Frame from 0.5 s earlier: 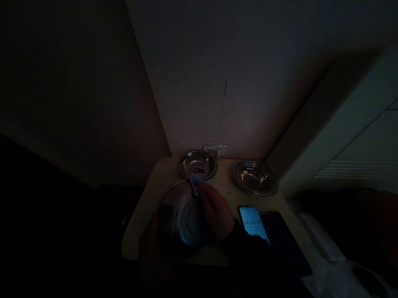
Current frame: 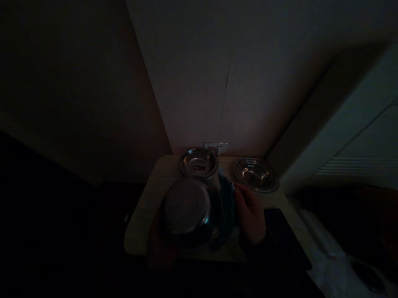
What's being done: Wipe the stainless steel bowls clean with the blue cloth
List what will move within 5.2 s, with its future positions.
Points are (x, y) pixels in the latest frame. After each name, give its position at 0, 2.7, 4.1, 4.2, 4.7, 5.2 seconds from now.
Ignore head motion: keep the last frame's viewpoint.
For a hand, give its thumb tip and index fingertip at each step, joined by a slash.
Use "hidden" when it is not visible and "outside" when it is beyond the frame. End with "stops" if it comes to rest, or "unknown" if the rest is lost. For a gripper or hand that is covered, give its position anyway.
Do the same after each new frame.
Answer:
large stainless steel bowl: (190, 213) hidden (191, 220) (190, 224) (192, 220) (194, 220)
blue cloth: (226, 209) (178, 206) (190, 204) (190, 201) (199, 208) (210, 226)
right hand: (233, 189)/(226, 184) (183, 224)/(171, 210) (191, 222)/(183, 211) (191, 220)/(184, 206) (185, 227)/(176, 212) (197, 195)/(187, 190)

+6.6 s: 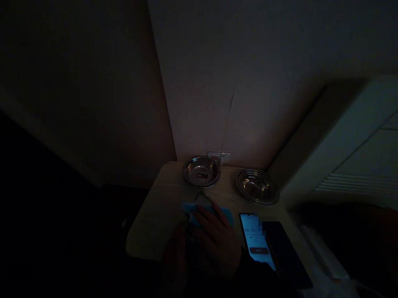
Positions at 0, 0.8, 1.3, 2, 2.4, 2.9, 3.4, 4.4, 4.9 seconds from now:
large stainless steel bowl: hidden (200, 227) (206, 216) (200, 212) (201, 221) (199, 222) (201, 220) (198, 223) (197, 224)
blue cloth: (203, 214) (215, 233) (218, 231) (206, 206) (198, 208) (217, 240) (215, 238) (195, 208) (212, 241)
right hand: (198, 238)/(189, 225) (205, 210)/(193, 201) (213, 189)/(204, 184) (198, 227)/(191, 213) (200, 218)/(193, 203) (204, 201)/(195, 191) (209, 191)/(200, 186) (198, 220)/(191, 205) (198, 208)/(192, 197)

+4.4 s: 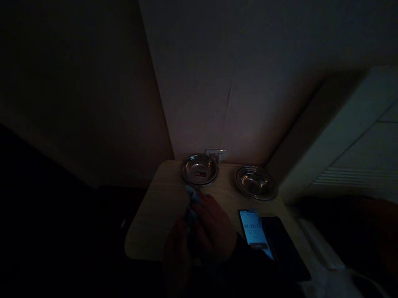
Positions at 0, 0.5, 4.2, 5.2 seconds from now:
blue cloth: (193, 207) (211, 240) (219, 237) (236, 243)
right hand: (196, 219)/(189, 204) (197, 207)/(190, 196) (210, 191)/(202, 183) (230, 207)/(229, 194)

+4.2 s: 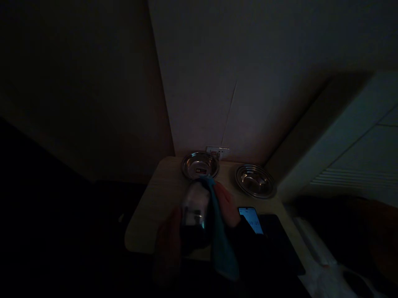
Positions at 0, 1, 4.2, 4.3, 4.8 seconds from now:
large stainless steel bowl: (197, 214) (204, 218) (206, 219) (202, 222) (203, 222)
blue cloth: (220, 232) (236, 238) (186, 214) (188, 225) (192, 221)
right hand: (212, 187)/(204, 179) (231, 204)/(230, 191) (186, 221)/(178, 214) (182, 234)/(172, 231) (183, 241)/(178, 226)

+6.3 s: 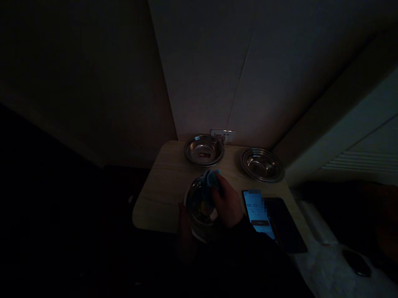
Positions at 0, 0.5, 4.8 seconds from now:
blue cloth: (207, 185) (190, 188) (186, 182)
right hand: (210, 190)/(207, 175) (194, 193)/(186, 196) (190, 199)/(180, 191)

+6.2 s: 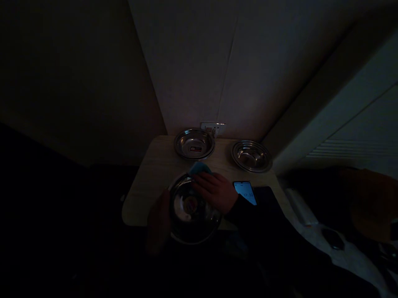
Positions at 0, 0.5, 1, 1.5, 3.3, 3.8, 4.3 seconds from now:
large stainless steel bowl: (193, 208) (193, 196) (194, 193) (199, 197) (196, 192) (197, 193) (199, 194)
blue cloth: (200, 171) (185, 217) (185, 209) (186, 209) (184, 199) (186, 179) (177, 193)
left hand: (165, 190)/(176, 191) (160, 191)/(171, 185) (162, 192)/(172, 192) (170, 197)/(175, 195) (171, 193)/(183, 186) unknown
right hand: (202, 190)/(191, 185) (194, 226)/(185, 218) (185, 220)/(179, 215) (189, 220)/(180, 212) (185, 200)/(181, 196) (181, 187)/(177, 178) (175, 192)/(175, 184)

